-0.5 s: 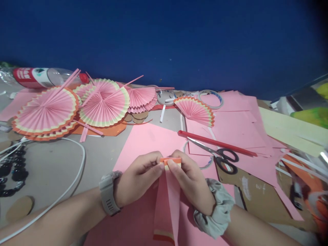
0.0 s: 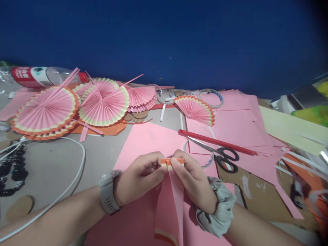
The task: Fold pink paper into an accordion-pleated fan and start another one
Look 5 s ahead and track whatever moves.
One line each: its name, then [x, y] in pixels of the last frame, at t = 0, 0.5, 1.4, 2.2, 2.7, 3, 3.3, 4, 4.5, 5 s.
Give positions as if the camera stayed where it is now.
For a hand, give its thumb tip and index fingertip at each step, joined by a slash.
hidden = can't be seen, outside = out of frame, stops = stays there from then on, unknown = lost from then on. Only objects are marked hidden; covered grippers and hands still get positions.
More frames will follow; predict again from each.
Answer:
pink paper with orange and yellow edges: [171, 203] [170, 202] [172, 192] [170, 191] [169, 186] [169, 193] [165, 191] [160, 178] [169, 188] [158, 175]
left hand: [169, 166]/[163, 175] [170, 167]/[159, 177] [158, 154]/[154, 166] [158, 154]/[147, 165] [157, 150]/[147, 162] [158, 155]/[150, 167] [155, 150]/[147, 163] [140, 137]/[137, 149] [155, 145]/[147, 158] [136, 138]/[137, 150]
right hand: [172, 157]/[176, 171] [173, 161]/[172, 175] [200, 154]/[168, 155] [173, 149]/[178, 160] [176, 149]/[175, 154] [177, 148]/[174, 159] [183, 145]/[172, 145] [169, 155]/[182, 169] unknown

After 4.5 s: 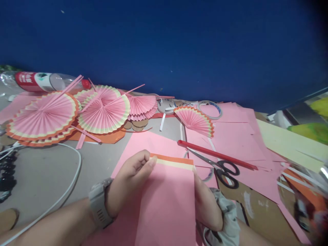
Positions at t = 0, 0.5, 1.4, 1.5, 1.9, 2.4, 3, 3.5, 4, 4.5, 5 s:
pink paper with orange and yellow edges: [168, 208] [156, 192] [160, 217] [159, 221] [163, 215] [167, 217] [169, 228] [172, 223] [171, 223] [171, 224] [166, 226]
left hand: [154, 159]/[145, 172] [136, 150]/[135, 163] [161, 174]/[155, 187] [163, 180]/[156, 192] [165, 179]/[157, 189] [165, 177]/[163, 191] [168, 186]/[159, 197] [170, 186]/[165, 198] [170, 190]/[166, 201] [169, 185]/[166, 196] [168, 183]/[158, 196]

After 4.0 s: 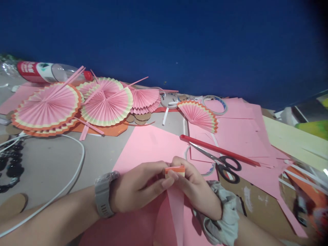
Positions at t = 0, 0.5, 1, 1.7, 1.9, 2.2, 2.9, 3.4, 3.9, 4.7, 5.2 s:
pink paper with orange and yellow edges: [173, 210] [173, 210] [168, 212] [167, 206] [167, 198] [169, 198] [166, 196] [165, 194] [164, 192] [163, 178] [164, 178]
left hand: [173, 179]/[169, 190] [172, 175]/[168, 185] [171, 173]/[160, 185] [170, 165]/[157, 176] [167, 160]/[156, 173] [166, 161]/[155, 173] [161, 155]/[151, 167] [158, 151]/[150, 165] [157, 150]/[149, 163] [149, 141]/[145, 155] [148, 141]/[147, 156]
right hand: [169, 169]/[177, 179] [177, 163]/[179, 179] [173, 166]/[180, 182] [173, 162]/[174, 174] [181, 156]/[180, 169] [178, 156]/[180, 170] [174, 157]/[180, 172] [169, 161]/[178, 174] [165, 162]/[178, 175] [165, 163]/[178, 177] [165, 164]/[177, 178]

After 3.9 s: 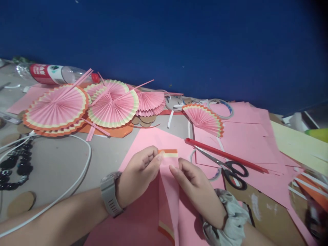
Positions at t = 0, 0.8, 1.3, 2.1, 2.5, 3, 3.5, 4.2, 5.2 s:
pink paper with orange and yellow edges: [169, 197] [168, 182] [169, 182] [163, 169] [163, 169] [163, 171] [156, 158] [157, 157] [164, 146]
left hand: [162, 153]/[154, 167] [154, 145]/[150, 158] [154, 144]/[152, 160] [146, 137]/[143, 152] [146, 137]/[144, 152] [147, 136]/[143, 151] [136, 130]/[136, 142] [137, 129]/[138, 141] [168, 157]/[155, 177]
right hand: [170, 166]/[183, 180] [170, 167]/[183, 182] [170, 168]/[182, 183] [167, 169]/[167, 168] [169, 168]/[169, 170] [167, 170]/[174, 179] [165, 173]/[166, 176] [166, 170]/[171, 179] [170, 167]/[174, 172]

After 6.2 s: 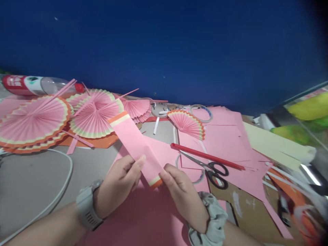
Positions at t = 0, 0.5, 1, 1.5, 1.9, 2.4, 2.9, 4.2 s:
pink paper with orange and yellow edges: [138, 148] [141, 152] [153, 169] [156, 187] [151, 200] [149, 203] [134, 176] [134, 185]
left hand: [143, 156]/[134, 178] [148, 163]/[137, 179] [156, 179]/[152, 193] [160, 190]/[156, 195] [154, 175]/[147, 182] [153, 169]/[151, 180] [128, 143]/[135, 152] [121, 138]/[125, 146]
right hand: [159, 169]/[164, 185] [160, 169]/[163, 190] [161, 171]/[160, 188] [158, 174]/[163, 193] [148, 185]/[153, 197] [149, 179]/[160, 194] [150, 180]/[163, 193] [164, 176]/[158, 193]

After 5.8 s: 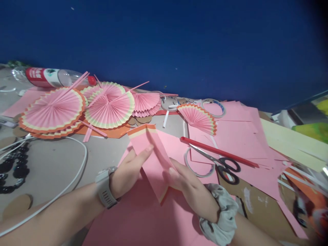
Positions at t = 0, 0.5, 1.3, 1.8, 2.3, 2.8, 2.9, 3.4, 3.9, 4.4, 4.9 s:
pink paper with orange and yellow edges: [154, 160] [163, 179] [157, 175] [151, 166] [143, 152] [147, 159] [147, 154] [147, 157] [144, 158] [142, 155] [153, 155]
left hand: [154, 145]/[164, 149] [173, 186]/[175, 160] [146, 139]/[157, 137] [136, 128]/[143, 127] [166, 161]/[170, 154] [139, 128]/[142, 120] [148, 137]/[155, 131] [140, 133]/[147, 139] [129, 124]/[136, 130] [156, 161]/[159, 149] [159, 149]/[162, 143]
right hand: [168, 167]/[154, 164] [162, 174]/[154, 177] [163, 169]/[170, 180] [164, 168]/[173, 180] [165, 168]/[170, 180] [165, 172]/[174, 184] [166, 169]/[174, 183] [165, 167]/[176, 182] [165, 169]/[176, 184] [174, 176]/[160, 165] unknown

